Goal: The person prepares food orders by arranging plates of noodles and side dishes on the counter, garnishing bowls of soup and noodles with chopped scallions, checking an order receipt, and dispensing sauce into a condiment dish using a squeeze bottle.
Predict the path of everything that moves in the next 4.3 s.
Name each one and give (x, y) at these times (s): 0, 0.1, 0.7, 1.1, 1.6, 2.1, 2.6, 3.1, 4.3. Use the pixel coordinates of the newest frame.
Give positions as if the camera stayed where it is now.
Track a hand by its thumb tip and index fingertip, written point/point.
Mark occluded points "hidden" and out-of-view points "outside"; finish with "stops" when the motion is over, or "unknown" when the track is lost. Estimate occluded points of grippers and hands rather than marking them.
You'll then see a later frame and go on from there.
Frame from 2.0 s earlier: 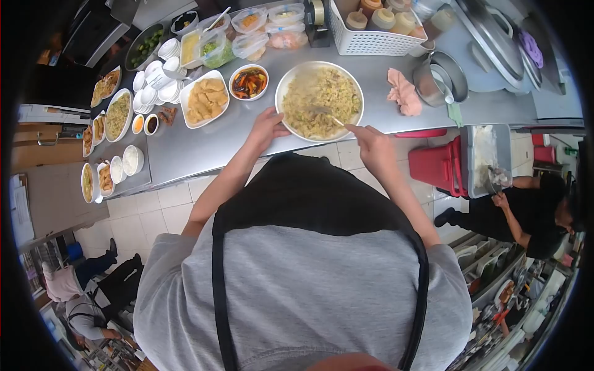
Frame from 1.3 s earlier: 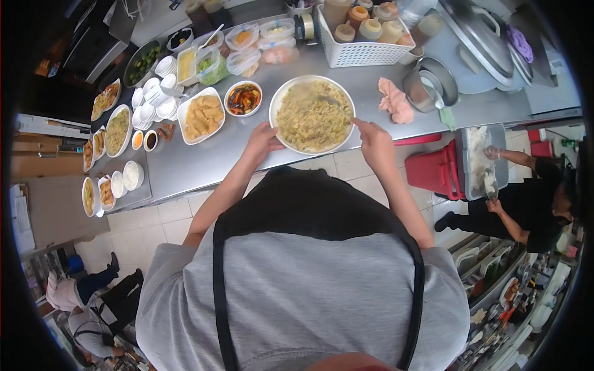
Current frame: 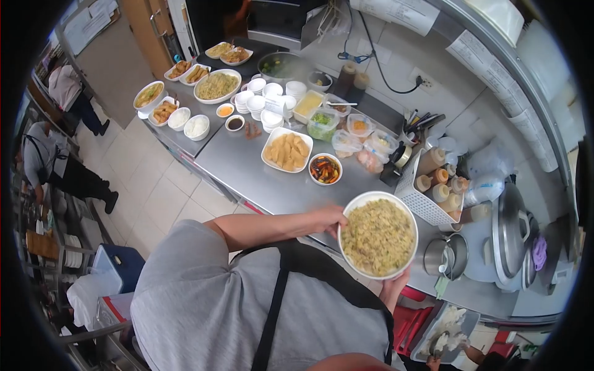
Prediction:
white bowl of fried rice: (378, 235) (388, 245) (391, 249) (391, 241) (358, 223) (361, 211) stops
pink cloth: hidden hidden (442, 221) (425, 246) (407, 267) (407, 227) (377, 273) (409, 250) (341, 251)
paper order receipt: hidden hidden (463, 48) (463, 48) (463, 48) (463, 48) (466, 51) (412, 48) (142, 114)
left hand: (345, 223)/(354, 219) (353, 231)/(363, 228) (364, 235)/(374, 230) (362, 231)/(374, 228) (336, 219)/(343, 218) (357, 177)/(358, 167) (462, 71)/(467, 58) (408, 58)/(415, 47) (223, 146)/(224, 142)
right hand: (409, 256)/(402, 247) (404, 246)/(394, 234) (420, 237)/(419, 220) (385, 234)/(384, 219) (418, 258)/(426, 251) (407, 233)/(416, 222) (392, 266)/(392, 263) (402, 253)/(413, 245) (340, 253)/(337, 245)

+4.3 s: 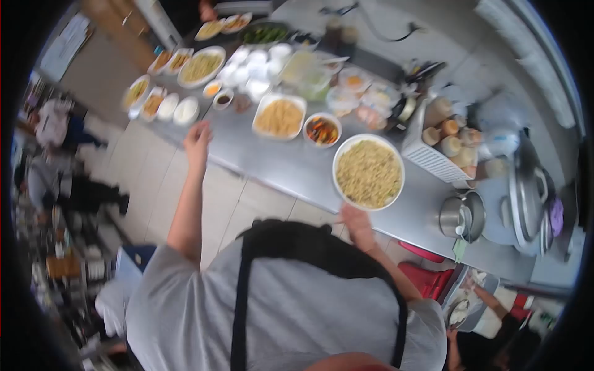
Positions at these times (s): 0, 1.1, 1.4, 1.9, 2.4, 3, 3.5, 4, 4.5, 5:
pink cloth: (351, 216) (355, 203) (425, 202) (416, 215) stops
brown-handled serving spoon: hidden hidden hidden hidden hidden hidden hidden hidden (356, 220) (410, 187)
left hand: (207, 125)/(208, 120) (208, 138)/(212, 138) (257, 165)/(261, 164) (247, 206)/(249, 206) (223, 186)/(225, 169) (204, 189)/(209, 176) (178, 190)/(178, 181) (188, 189)/(189, 180) (224, 194)/(227, 185) (228, 210)/(227, 204)
right hand: (347, 220)/(342, 210) (363, 201)/(355, 200) (435, 201)/(437, 206) (278, 224)/(283, 223) (273, 220)/(270, 216) (280, 204)/(282, 199) (331, 201)/(332, 200) (354, 218)/(352, 210) (365, 225)/(360, 225) (423, 185)/(425, 192)

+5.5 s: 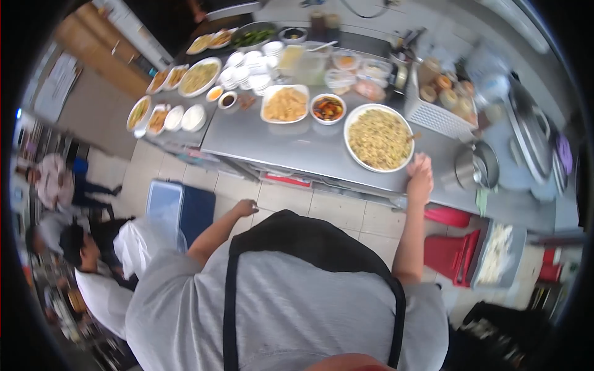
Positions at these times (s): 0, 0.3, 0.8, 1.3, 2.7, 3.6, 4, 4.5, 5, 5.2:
pink cloth: (419, 167) (351, 212) (435, 168) (415, 186) (383, 200) (403, 172) stops
steel pot with ladle: (476, 166) (476, 166) (476, 166) (476, 166) (476, 166) (475, 166) (465, 169) (451, 171) stops
squeeze bottle of brown sauce: (490, 114) (490, 114) (490, 114) (490, 114) (490, 114) (490, 114) (488, 116) (497, 105) (477, 100) (488, 113)
round clear plastic tub: hidden hidden hidden hidden (469, 131) (469, 131) (469, 131) (469, 131) (475, 143) (486, 159)
left hand: (258, 210)/(256, 204) (258, 194)/(254, 189) (237, 120)/(235, 123) (246, 98)/(244, 94) (289, 81)/(289, 78) (449, 117)/(450, 107) (498, 119)/(494, 100) (504, 108)/(497, 90) (485, 101)/(478, 85) (493, 114)/(489, 96)
right hand: (415, 165)/(421, 158) (359, 198)/(353, 195) (428, 162)/(433, 160) (419, 167)/(416, 167) (392, 193)/(392, 184) (485, 184)/(490, 189) (479, 188)/(481, 183) (492, 154)/(486, 155) (480, 153)/(480, 154) (491, 169)/(491, 171)

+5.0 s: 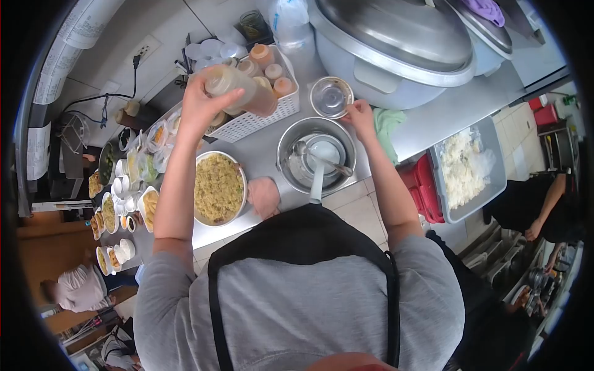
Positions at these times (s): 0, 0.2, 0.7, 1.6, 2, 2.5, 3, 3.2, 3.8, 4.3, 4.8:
squeeze bottle of brown sauce: (241, 90) (280, 80) (323, 86) (310, 96) (310, 96) (310, 96) (313, 96) (308, 91) (166, 117) (161, 89) (156, 88)
round clear plastic tub: (331, 97) (355, 110) (400, 143) (214, 160) (156, 112) (182, 92) (163, 102) stops
white bowl of stir-fried noodles: hidden hidden hidden hidden (309, 161) (309, 161) (309, 161) (309, 161) (309, 161) (309, 161) (361, 152)
left hand: (241, 89)/(227, 69) (280, 80)/(261, 57) (333, 92)/(314, 68) (180, 169)/(193, 157) (137, 123)/(144, 121) (164, 94)/(167, 93) (165, 105)/(164, 97) (195, 114)/(194, 103) (168, 115)/(171, 103) (168, 82)/(152, 87) (212, 129)/(216, 126)
right hand: (348, 102)/(350, 103) (373, 115)/(375, 116) (423, 147)/(423, 150) (222, 154)/(229, 132) (232, 144)/(244, 114) (310, 156)/(323, 138) (309, 95)/(324, 76) (302, 92)/(314, 74) (246, 117)/(254, 83) (397, 172)/(411, 164) (371, 178)/(370, 172)

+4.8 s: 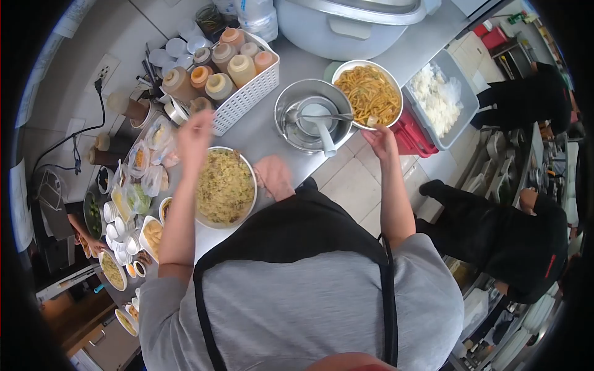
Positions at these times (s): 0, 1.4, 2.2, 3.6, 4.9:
white bowl of stir-fried noodles: (368, 95) (418, 166) (180, 292) (161, 276) (166, 269)
pinch of chopped scallions: hidden hidden hidden (137, 211) (145, 293)
left hand: (209, 113)/(210, 110) (298, 110)/(295, 102) (166, 335)/(164, 317) (143, 313)/(143, 295) (138, 298)/(141, 282)
right hand: (376, 122)/(371, 118) (454, 161)/(434, 123) (173, 267)/(166, 256) (125, 204)/(126, 202) (156, 294)/(148, 291)

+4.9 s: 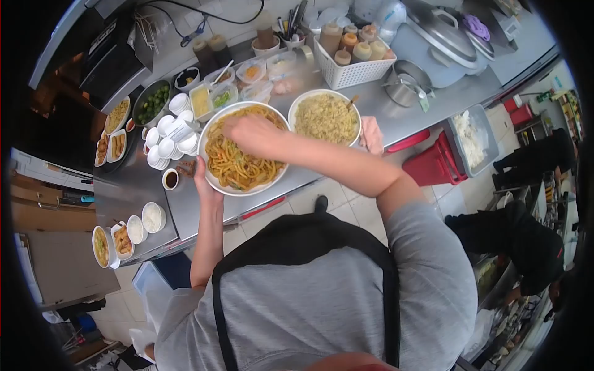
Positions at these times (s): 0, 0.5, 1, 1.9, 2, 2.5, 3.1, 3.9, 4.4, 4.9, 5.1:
pink cloth: (371, 134) (371, 134) (390, 111) (404, 100) (415, 114) (424, 119) (379, 155) (393, 164) (387, 175) hidden hidden
white bowl of stir-fried noodles: (244, 150) (287, 146) (341, 137) (387, 131) (383, 130) (379, 114) (387, 95) (381, 110) (391, 121) (392, 148) (387, 145)
pinch of chopped scallions: (232, 136) (288, 138) (347, 130) (391, 123) (388, 122) (380, 105) (388, 83) (384, 100) (401, 117) (396, 136) (390, 132)
left hand: (200, 153)/(214, 143) (237, 151)/(249, 141) (297, 129)/(306, 123) (356, 105)/(362, 106) (352, 105)/(357, 106) (345, 94)/(353, 95) (350, 88)/(359, 86) (340, 96)/(349, 95) (353, 102)/(364, 101) (346, 128)/(359, 123) (340, 127)/(352, 122)
right hand: (248, 140)/(237, 136) (389, 120)/(392, 119) (394, 100)/(392, 101) (403, 101)/(407, 98) (413, 111)/(414, 107) (423, 114)/(419, 111) (391, 145)/(386, 141) (399, 140)/(389, 134) (397, 142)/(381, 135) unknown

